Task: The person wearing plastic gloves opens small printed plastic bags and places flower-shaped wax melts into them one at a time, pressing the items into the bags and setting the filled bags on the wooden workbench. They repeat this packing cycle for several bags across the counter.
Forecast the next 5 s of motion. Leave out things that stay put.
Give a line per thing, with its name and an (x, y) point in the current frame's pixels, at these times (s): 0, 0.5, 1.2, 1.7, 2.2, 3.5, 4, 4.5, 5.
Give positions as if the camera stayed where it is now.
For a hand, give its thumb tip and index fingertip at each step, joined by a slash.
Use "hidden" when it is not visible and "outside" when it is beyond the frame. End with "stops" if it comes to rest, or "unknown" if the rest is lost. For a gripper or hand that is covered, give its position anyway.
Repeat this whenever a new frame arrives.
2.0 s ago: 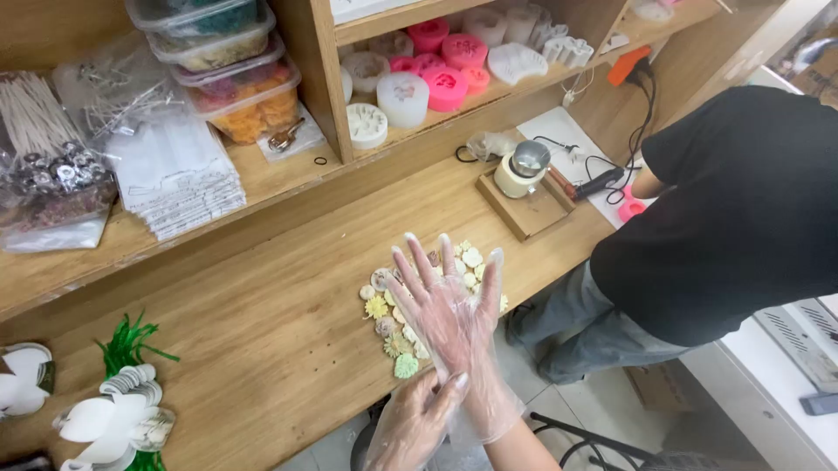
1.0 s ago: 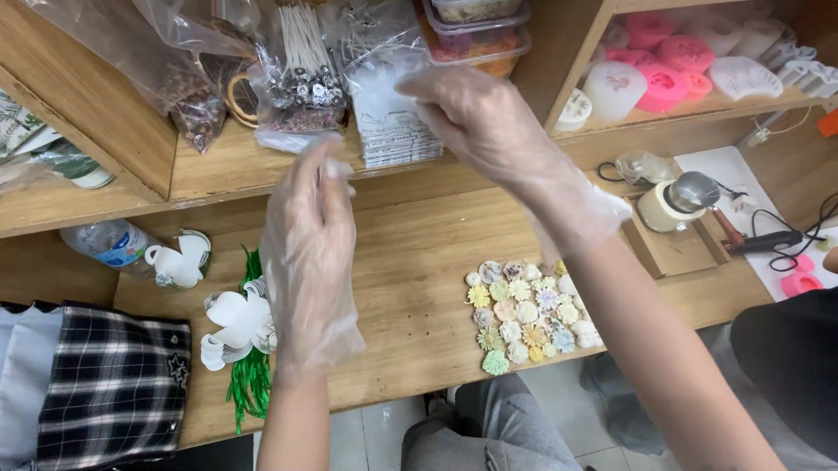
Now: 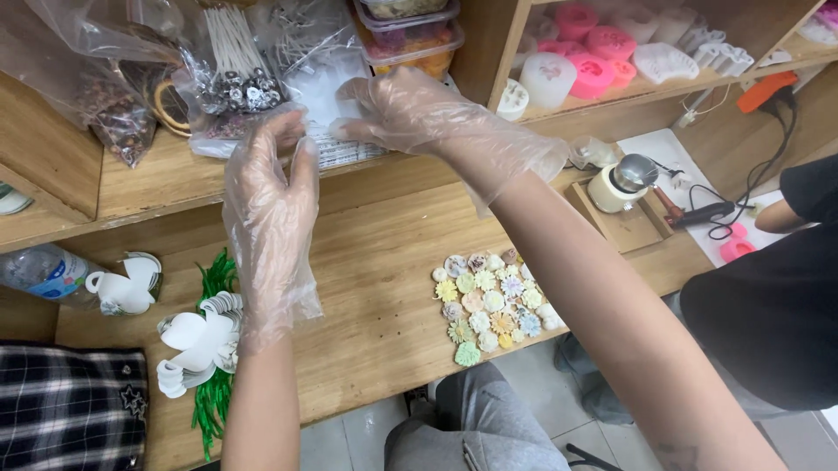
small printed plastic bag: (330, 102) (330, 102) (330, 102) (330, 102) (332, 111) (322, 104) (298, 102) (270, 274) (407, 290)
left hand: (309, 147)/(298, 115) (304, 150)/(290, 119) (320, 149)/(300, 115) (313, 146)/(297, 118) (300, 141)/(299, 118) (314, 144)/(307, 134) (271, 166)/(263, 161) (258, 343)/(245, 349) (355, 337)/(349, 332)
right hand: (342, 134)/(345, 95) (354, 123)/(346, 91) (353, 117)/(343, 92) (352, 142)/(348, 94) (350, 132)/(343, 96) (364, 105)/(335, 75) (353, 88)/(338, 67) (404, 121)/(408, 85) (420, 267)/(419, 224)

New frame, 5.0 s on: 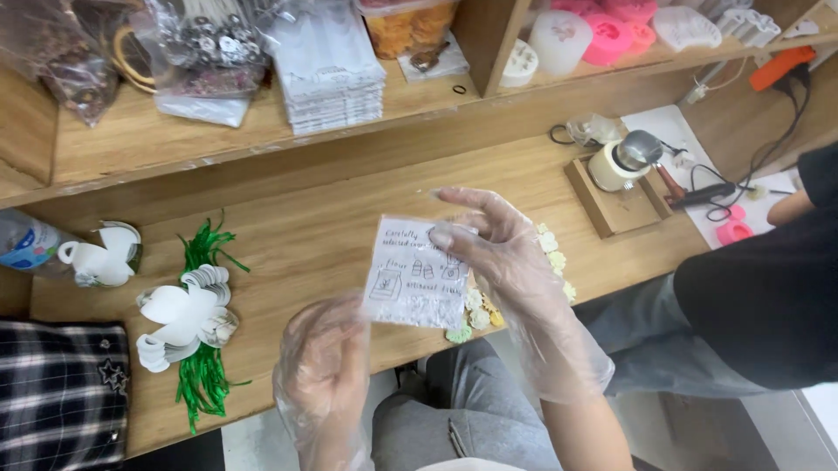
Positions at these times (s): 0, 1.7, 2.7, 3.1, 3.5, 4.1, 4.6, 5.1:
small printed plastic bag: (418, 272) (560, 287) (528, 266) (510, 278) (510, 348) (446, 294) (464, 254) (482, 265)
right hand: (433, 248)/(431, 201) (593, 273)/(614, 248) (565, 258)/(586, 234) (550, 270)/(569, 237) (537, 343)/(535, 304) (522, 297)/(519, 269) (508, 287)/(516, 264) (519, 288)/(527, 261)

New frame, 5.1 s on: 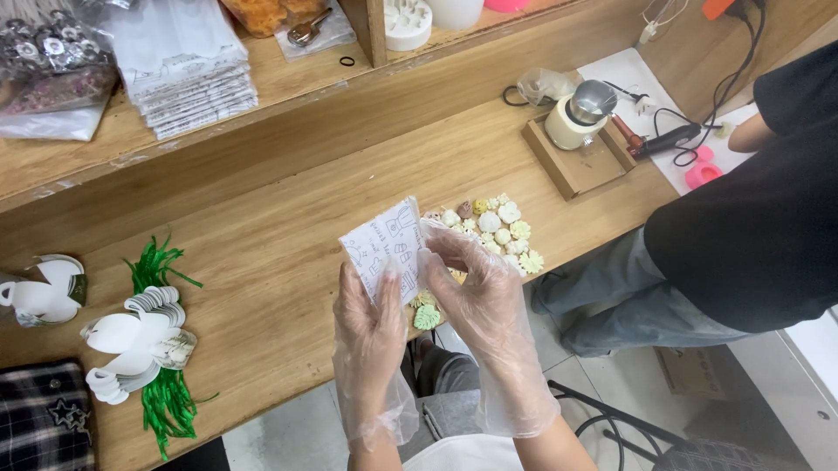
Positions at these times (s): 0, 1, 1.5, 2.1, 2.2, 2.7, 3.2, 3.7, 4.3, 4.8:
small printed plastic bag: (386, 246) (389, 276) (395, 281) (402, 281) (404, 282) (407, 276) (418, 263) (412, 242) (370, 265) (374, 259)
left hand: (392, 274)/(387, 255) (371, 322)/(378, 282) (369, 326)/(382, 281) (370, 317)/(385, 281) (373, 316)/(388, 281) (381, 273)/(388, 268) (394, 278)/(365, 254) (425, 284)/(389, 234) (397, 270)/(321, 245) (381, 276)/(346, 237)
right hand: (427, 264)/(433, 234) (448, 280)/(438, 242) (458, 286)/(445, 255) (459, 288)/(446, 249) (454, 290)/(445, 251) (450, 280)/(440, 265) (436, 278)/(430, 272) (430, 276)/(428, 267) (397, 289)/(394, 258) (405, 280)/(401, 252)

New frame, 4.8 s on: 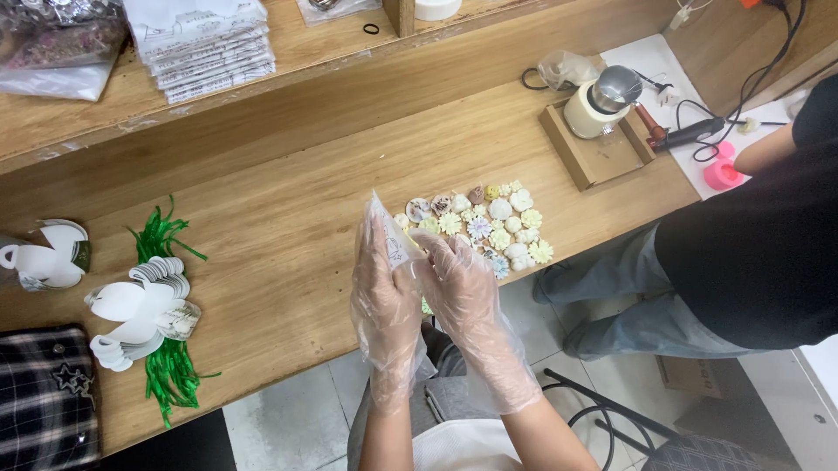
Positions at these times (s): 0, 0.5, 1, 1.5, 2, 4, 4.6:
small printed plastic bag: (392, 238) (393, 245) (411, 263) (412, 272) (416, 272) (641, 110) (365, 336)
left hand: (397, 256)/(364, 214) (387, 262)/(360, 213) (401, 276)/(380, 231) (401, 286)/(383, 244) (404, 279)/(387, 243) unknown
right hand: (421, 262)/(419, 233) (434, 252)/(433, 237) (445, 257)/(446, 250) (439, 272)/(445, 268) (444, 271)/(448, 267) (679, 156)/(683, 161) (398, 323)/(395, 325)

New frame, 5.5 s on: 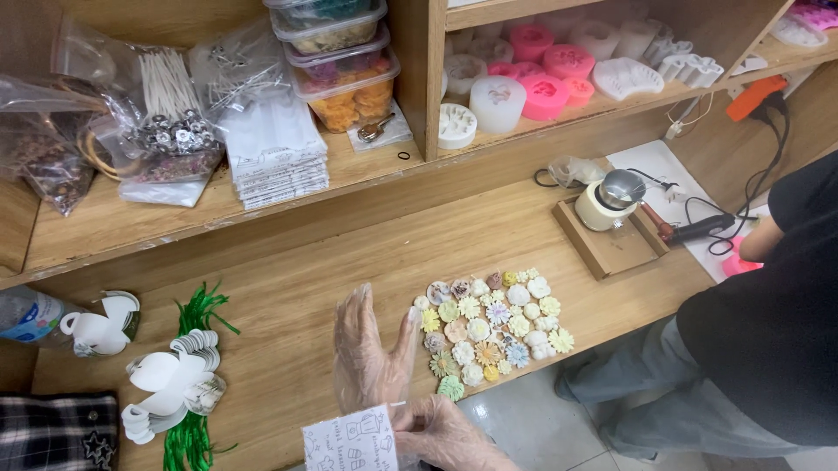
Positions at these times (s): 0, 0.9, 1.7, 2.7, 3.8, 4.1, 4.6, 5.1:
small printed plastic bag: (351, 445) (395, 424) (438, 312) (417, 338) (403, 360) (386, 365) (368, 374) (357, 374)
left hand: (413, 318)/(364, 287) (273, 341)/(323, 288) (449, 332)/(413, 295) (417, 358)/(378, 315) (377, 349)/(389, 333) (354, 352)/(377, 338) (334, 369)/(367, 348) (324, 370)/(358, 349)
right hand: (386, 441)/(393, 444) (432, 408)/(439, 408) (459, 332)/(465, 326) (447, 342)/(451, 338) (421, 360)/(424, 345) (444, 346)/(448, 319) (482, 383)/(487, 368) (475, 392)/(478, 374)

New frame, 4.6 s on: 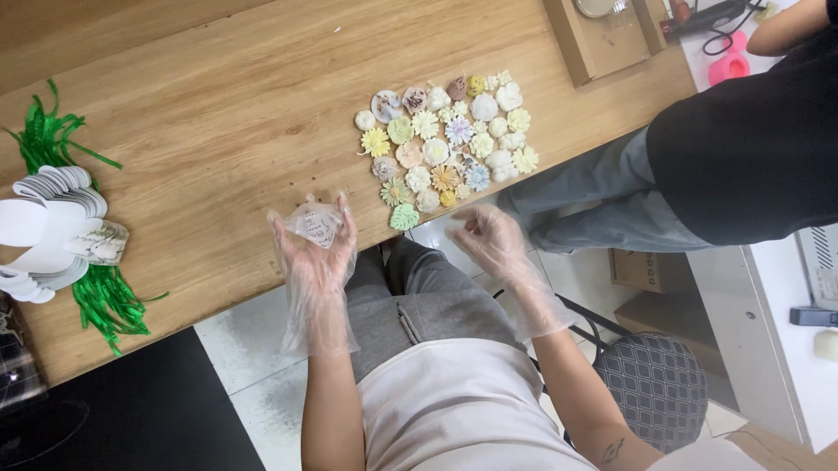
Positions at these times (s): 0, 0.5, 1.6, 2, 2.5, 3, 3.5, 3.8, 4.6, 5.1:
small printed plastic bag: (314, 224) (301, 223) (274, 222) (214, 203) (231, 216) (229, 217) (237, 214) (241, 215) (274, 195) (290, 184)
left hand: (269, 219)/(311, 193) (257, 219)/(299, 194) (228, 227)/(274, 193) (167, 219)/(231, 158) (182, 230)/(246, 170) (192, 233)/(244, 175) (197, 223)/(251, 168) (206, 222)/(262, 174) (240, 194)/(292, 162) (256, 185)/(302, 155)
right hand: (450, 234)/(455, 217) (440, 241)/(444, 222) (430, 254)/(428, 238) (434, 223)/(435, 205) (414, 214)/(421, 202) (429, 240)/(429, 222) (418, 244)/(416, 222) (422, 214)/(424, 197) (455, 76)/(469, 68) (459, 58)/(467, 57)

